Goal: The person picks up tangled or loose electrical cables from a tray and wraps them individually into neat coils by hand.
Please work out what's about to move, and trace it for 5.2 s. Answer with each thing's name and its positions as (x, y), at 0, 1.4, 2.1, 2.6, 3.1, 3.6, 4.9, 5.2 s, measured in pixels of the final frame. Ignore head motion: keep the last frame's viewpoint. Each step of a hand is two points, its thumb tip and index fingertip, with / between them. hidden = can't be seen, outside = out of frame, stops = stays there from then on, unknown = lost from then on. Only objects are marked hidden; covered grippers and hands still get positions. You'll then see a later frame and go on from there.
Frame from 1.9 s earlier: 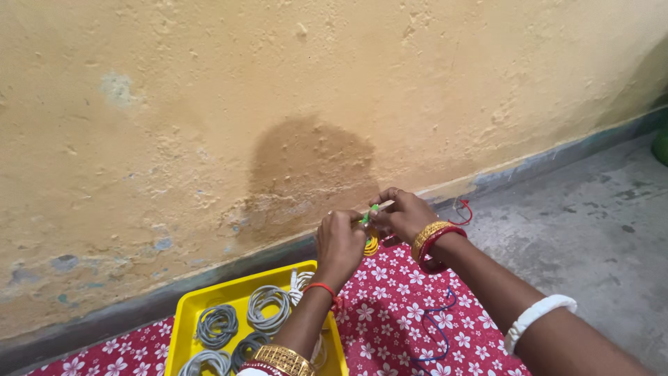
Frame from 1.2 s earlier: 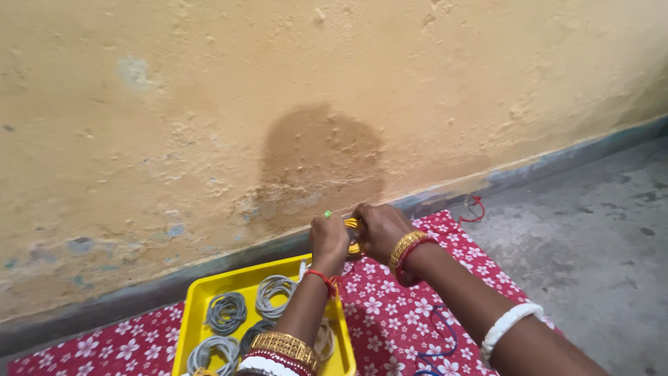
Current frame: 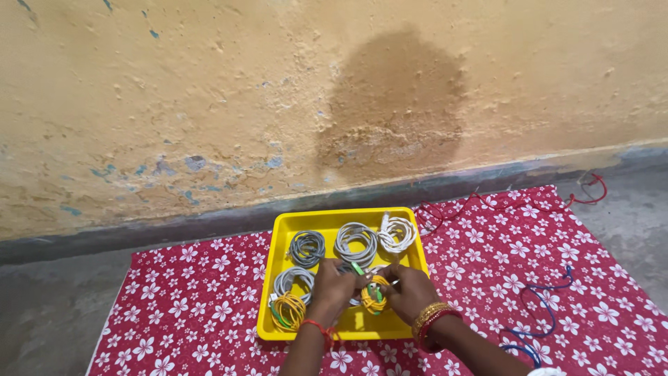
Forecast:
yellow cable with green connectors: (374, 296) (361, 301) hidden hidden hidden hidden hidden hidden
red cable: (496, 206) (496, 206) (518, 179) (518, 176) (484, 161) (512, 168) (584, 160) (562, 144)
left hand: (364, 273)/(350, 263) (477, 257)/(475, 252) (442, 200)/(428, 186) (443, 185)/(446, 192) (470, 179)/(473, 180) (517, 196)/(508, 202) (546, 132)/(558, 151) (546, 131)/(561, 143)
right hand: (381, 288)/(382, 278) (484, 261)/(479, 255) (449, 201)/(455, 194) (461, 192)/(459, 194) (487, 177)/(480, 179) (511, 165)/(506, 172) (561, 128)/(541, 122) (567, 134)/(552, 127)

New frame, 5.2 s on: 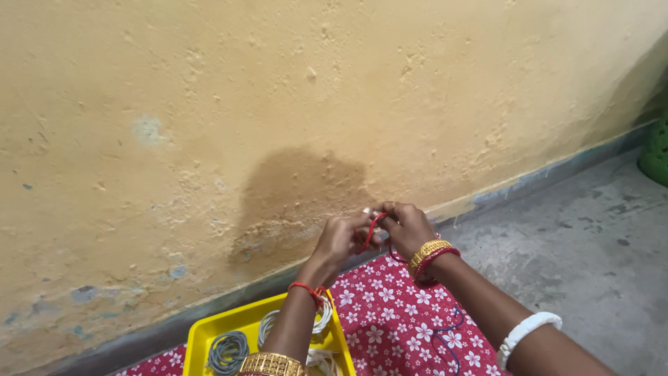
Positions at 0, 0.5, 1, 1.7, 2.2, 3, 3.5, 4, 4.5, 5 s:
red cable: (373, 227) (380, 229) (376, 226) (379, 243) (389, 240) (377, 234) (380, 223) (382, 221) (384, 222) (382, 229)
left hand: (364, 219)/(377, 224) (368, 223)/(372, 224) (359, 220)/(364, 215) (353, 242)/(363, 237) (383, 247)/(380, 242) (366, 236)/(372, 243) (371, 228)/(370, 222) (371, 223)/(373, 214) (368, 226)/(370, 221) (368, 224)/(378, 214)
right hand: (379, 217)/(371, 213) (388, 213)/(383, 215) (383, 224)/(373, 207) (389, 240)/(376, 228) (395, 241)/(382, 235) (384, 227)/(377, 232) (389, 211)/(381, 219) (391, 207)/(387, 216) (392, 214)/(386, 223) (388, 215)/(380, 223)

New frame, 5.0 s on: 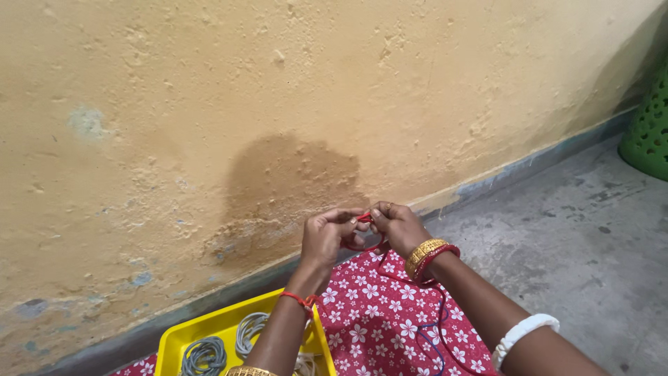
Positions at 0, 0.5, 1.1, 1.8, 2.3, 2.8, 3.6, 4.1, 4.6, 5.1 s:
red cable: (366, 229) (365, 229) (354, 231) (348, 230) (346, 245) (362, 231) (356, 231) (358, 234) (362, 227) (351, 229)
left hand: (352, 223)/(362, 212) (354, 222)/(351, 217) (345, 209)/(344, 205) (344, 214)/(345, 207) (349, 222)/(355, 233) (350, 224)/(352, 235) (339, 218)/(346, 236) (347, 218)/(354, 238) (362, 221)/(359, 230) (337, 209)/(344, 221)
right hand: (374, 212)/(365, 221) (375, 209)/(367, 221) (347, 240)/(351, 183) (348, 241)/(347, 204) (351, 258)/(338, 217) (352, 251)/(353, 231) (362, 224)/(350, 222) (363, 229)/(361, 230) (370, 221)/(370, 214) (359, 221)/(355, 228)

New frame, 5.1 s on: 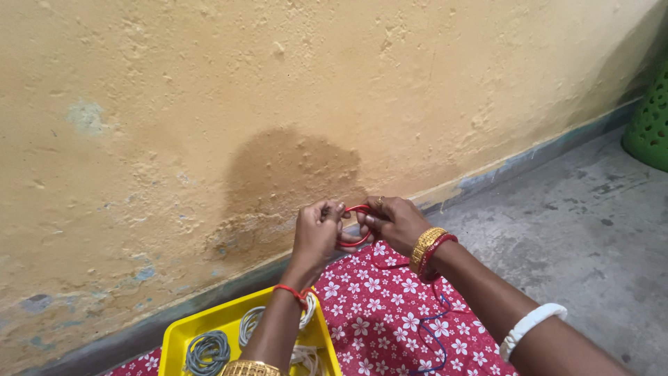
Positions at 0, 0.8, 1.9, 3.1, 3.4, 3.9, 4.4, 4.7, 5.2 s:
red cable: (355, 225) (363, 223) (358, 226) (348, 234) (355, 245) (361, 240) (360, 225) (359, 227) (361, 222)
left hand: (341, 204)/(347, 216) (359, 213)/(357, 211) (353, 217)/(366, 232) (340, 209)/(347, 223) (353, 229)/(359, 247) (357, 227)/(371, 243) (346, 208)/(357, 227) (345, 207)/(350, 227) (347, 212)/(357, 223)
right hand: (363, 217)/(359, 223) (377, 212)/(374, 210) (374, 225)/(365, 212) (359, 237)/(359, 236) (363, 237)/(365, 235) (371, 228)/(366, 221) (365, 215)/(354, 220) (370, 220)/(356, 225) (368, 217)/(367, 220)

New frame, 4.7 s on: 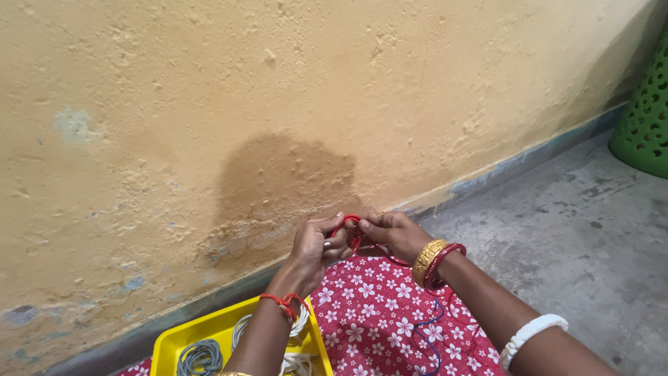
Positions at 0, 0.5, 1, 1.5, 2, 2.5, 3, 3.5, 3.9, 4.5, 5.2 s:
red cable: (352, 231) (353, 225) (352, 233) (349, 235) (358, 235) (362, 236) (364, 235) (369, 230) (355, 226) (347, 227) (357, 219)
left hand: (337, 210)/(343, 231) (340, 215)/(349, 227) (335, 229)/(340, 228) (343, 208)/(361, 228) (352, 235)/(360, 234) (353, 226)/(367, 235) (367, 247)/(363, 240) (370, 233)/(357, 223) (348, 221)/(339, 214) (340, 224)/(330, 234) (347, 208)/(346, 211)
right hand: (362, 223)/(349, 228) (361, 221)/(360, 223) (357, 228)/(348, 232) (363, 223)/(353, 218) (369, 221)/(359, 218) (374, 222)/(365, 218) (369, 224)/(360, 221) (380, 216)/(372, 215) (372, 214)/(367, 211) (362, 220)/(354, 216) (372, 212)/(364, 207)

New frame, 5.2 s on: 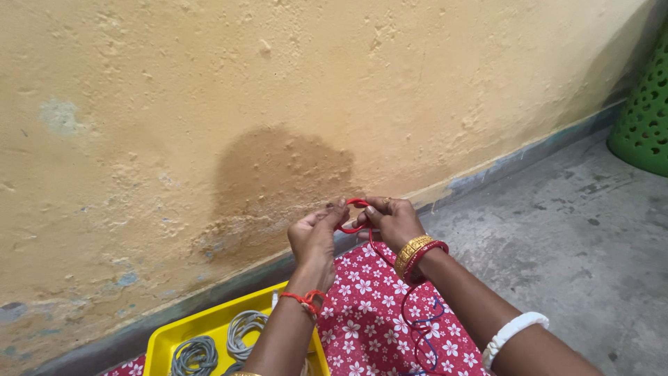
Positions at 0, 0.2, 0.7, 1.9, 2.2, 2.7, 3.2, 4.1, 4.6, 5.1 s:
red cable: (353, 215) (353, 218) (360, 221) (362, 227) (345, 242) (342, 239) (345, 219) (341, 244) (346, 242) (347, 243)
left hand: (342, 203)/(341, 206) (340, 204)/(336, 203) (354, 217)/(345, 219) (354, 218)/(370, 228) (339, 218)/(355, 230) (340, 219)/(352, 230) (334, 203)/(342, 218) (311, 214)/(326, 229) (338, 225)/(349, 246) (344, 214)/(370, 233)
right hand: (368, 208)/(360, 203) (367, 210)/(359, 205) (369, 213)/(361, 209) (372, 220)/(358, 211) (360, 222)/(347, 218) (355, 223)/(348, 221) (358, 224)/(353, 231) (353, 237)/(341, 242) (350, 233)/(346, 229) (355, 235)/(352, 229)

